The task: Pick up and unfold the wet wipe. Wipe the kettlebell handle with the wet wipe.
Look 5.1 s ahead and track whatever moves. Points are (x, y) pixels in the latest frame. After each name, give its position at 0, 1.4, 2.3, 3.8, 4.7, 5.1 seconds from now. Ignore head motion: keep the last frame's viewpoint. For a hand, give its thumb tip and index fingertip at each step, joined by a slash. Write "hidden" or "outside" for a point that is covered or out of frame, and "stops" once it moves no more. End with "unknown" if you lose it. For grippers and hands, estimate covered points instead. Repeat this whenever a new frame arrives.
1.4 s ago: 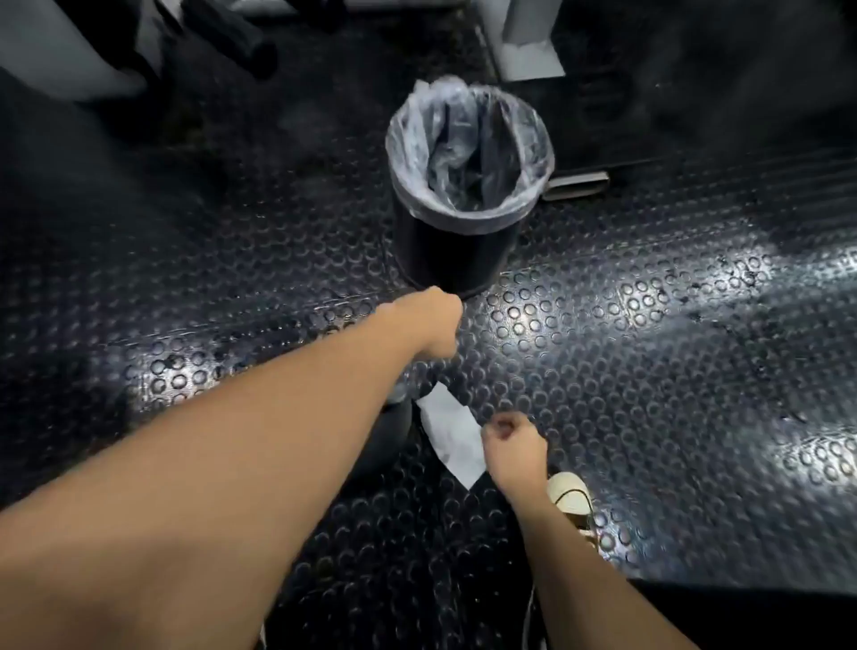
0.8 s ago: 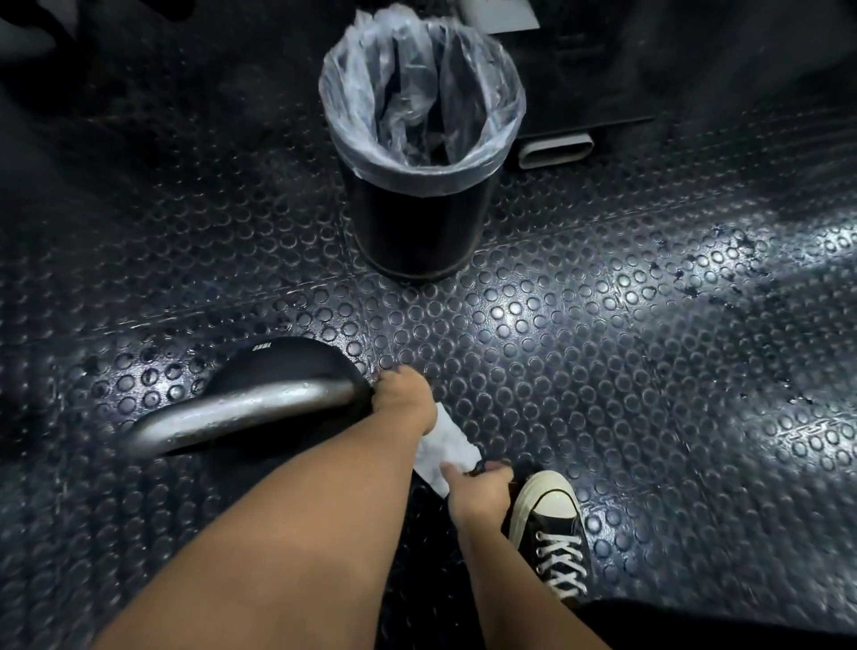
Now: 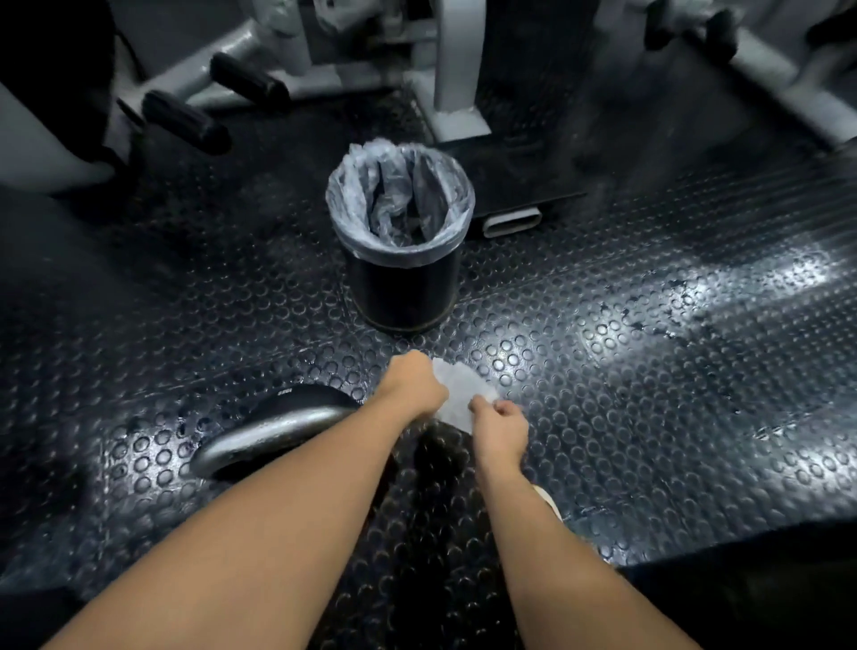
white wet wipe: (459, 393) (268, 341) (107, 421) (213, 486) stops
left hand: (430, 390)/(427, 390) (262, 347)/(265, 321) (103, 419)/(127, 434) (212, 507)/(214, 451) (221, 522)/(225, 468) (235, 520)/(215, 469)
right hand: (472, 403)/(480, 414) (300, 352)/(300, 303) (257, 361)/(270, 372) (366, 398)/(350, 416) stops

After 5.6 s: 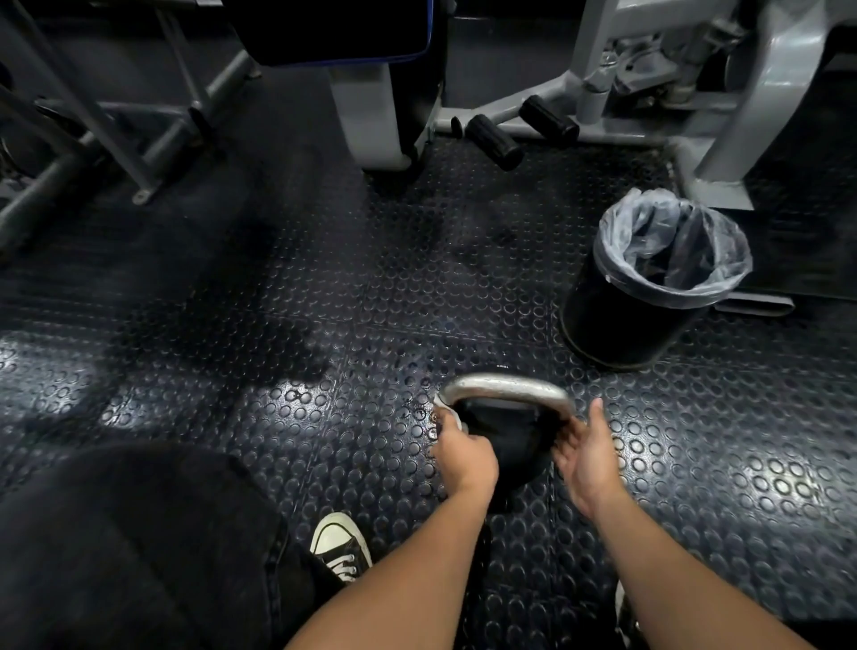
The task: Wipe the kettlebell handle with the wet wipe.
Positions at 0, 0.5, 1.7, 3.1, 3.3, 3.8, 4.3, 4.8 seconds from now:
white wet wipe: (447, 413) (453, 414) (471, 415) (467, 417) (472, 417) (474, 416) (448, 418) (449, 375)
left hand: (461, 443)/(450, 408) (458, 419)/(457, 412) (470, 415)/(470, 407) (474, 417)/(476, 397) (475, 418)/(477, 400) (478, 414)/(486, 403) (440, 424)/(447, 416) (421, 389)/(445, 384)

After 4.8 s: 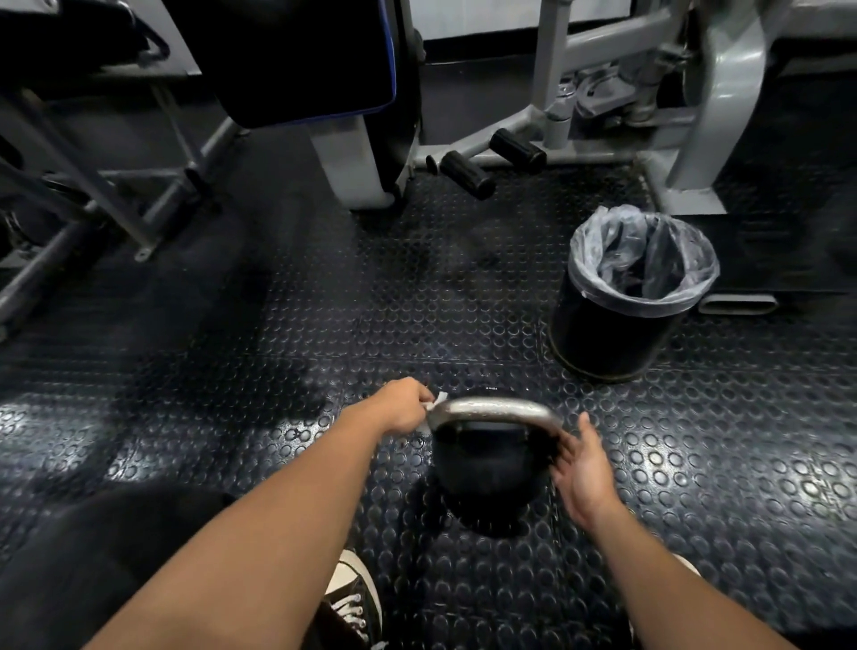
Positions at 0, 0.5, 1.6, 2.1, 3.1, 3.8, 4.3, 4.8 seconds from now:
white wet wipe: (437, 402) (441, 398) (435, 403) (443, 407) (451, 414) (454, 413) (457, 434) (463, 435)
left hand: (410, 419)/(434, 412) (409, 399)/(444, 393) (422, 414)/(439, 397) (419, 428)/(440, 396) (431, 435)/(437, 403) (448, 437)/(440, 409) (446, 431)/(444, 430) (450, 430)/(451, 430)

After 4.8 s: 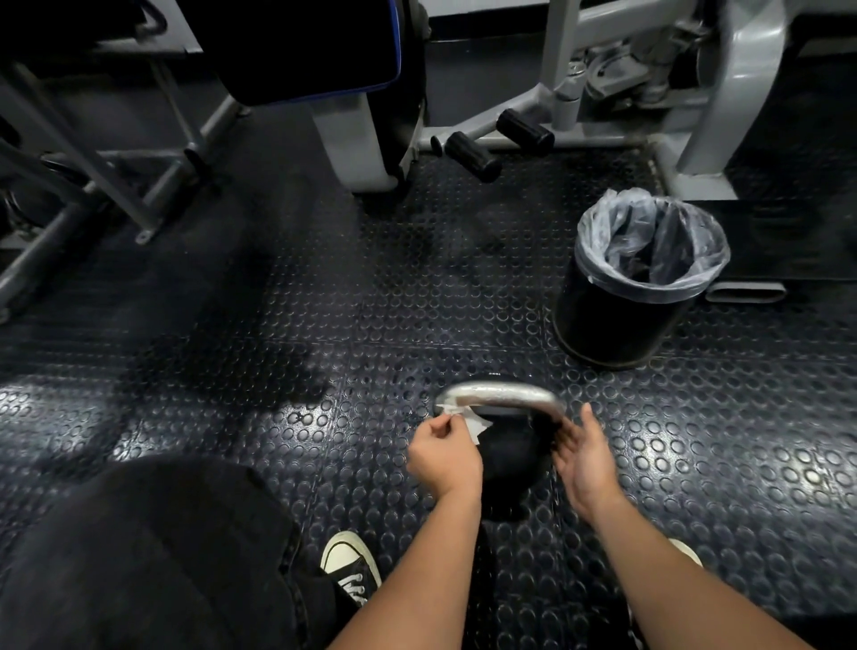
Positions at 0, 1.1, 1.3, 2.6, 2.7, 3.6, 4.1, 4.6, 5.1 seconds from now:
white wet wipe: (466, 420) (465, 415) (464, 419) (463, 421) (463, 422) (459, 421) (459, 361) (460, 371) (460, 382)

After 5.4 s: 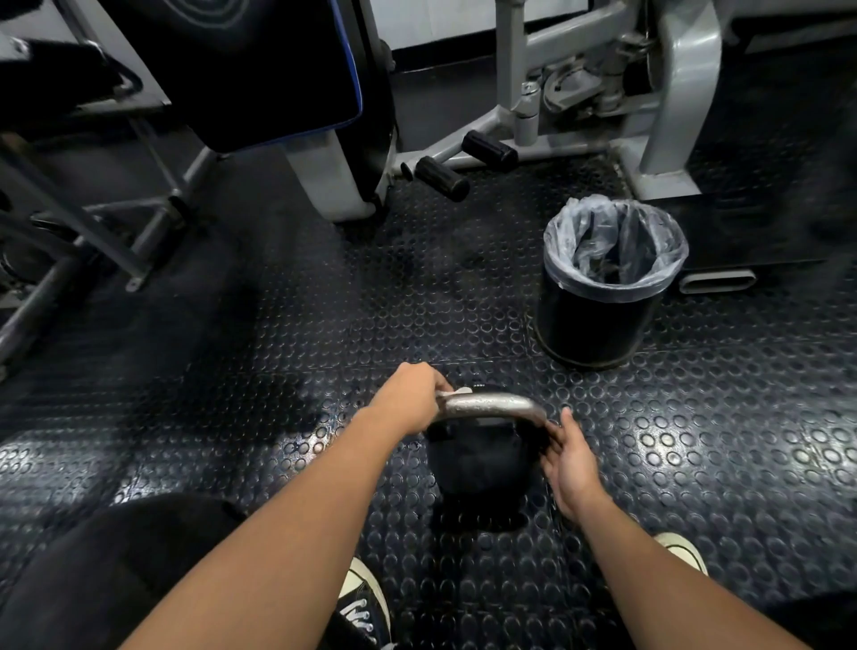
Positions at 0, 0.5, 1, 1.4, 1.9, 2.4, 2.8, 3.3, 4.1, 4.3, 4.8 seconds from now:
white wet wipe: (454, 393) (445, 392) (447, 391) (443, 394) (437, 393) (436, 397) (445, 398) (441, 401) (457, 417) (468, 428) (475, 428)
left hand: (423, 398)/(450, 389) (412, 414)/(438, 389) (424, 418)/(440, 386) (427, 428)/(440, 400) (424, 433)/(433, 392) (426, 443)/(429, 389) (433, 442)/(437, 388) (437, 444)/(437, 393) (458, 431)/(450, 408) (463, 441)/(464, 436) (469, 438)/(475, 438)

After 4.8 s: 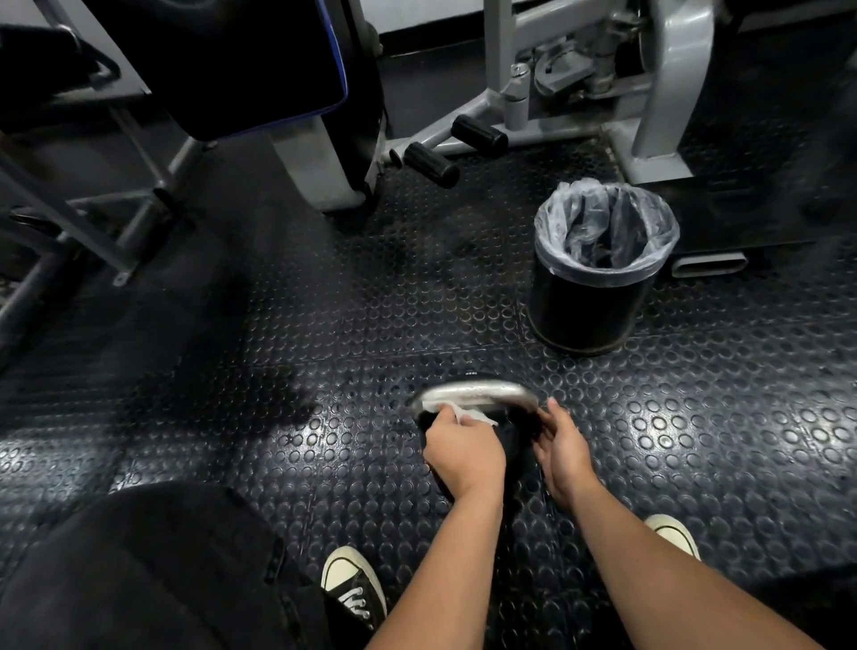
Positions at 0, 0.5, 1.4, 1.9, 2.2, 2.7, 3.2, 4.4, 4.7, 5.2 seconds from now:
left hand: (460, 426)/(466, 426) (460, 423)/(444, 413) (451, 424)/(434, 414) (455, 425)/(445, 418) (458, 428)/(448, 416) (457, 421)/(455, 402) (457, 424)/(449, 407) stops

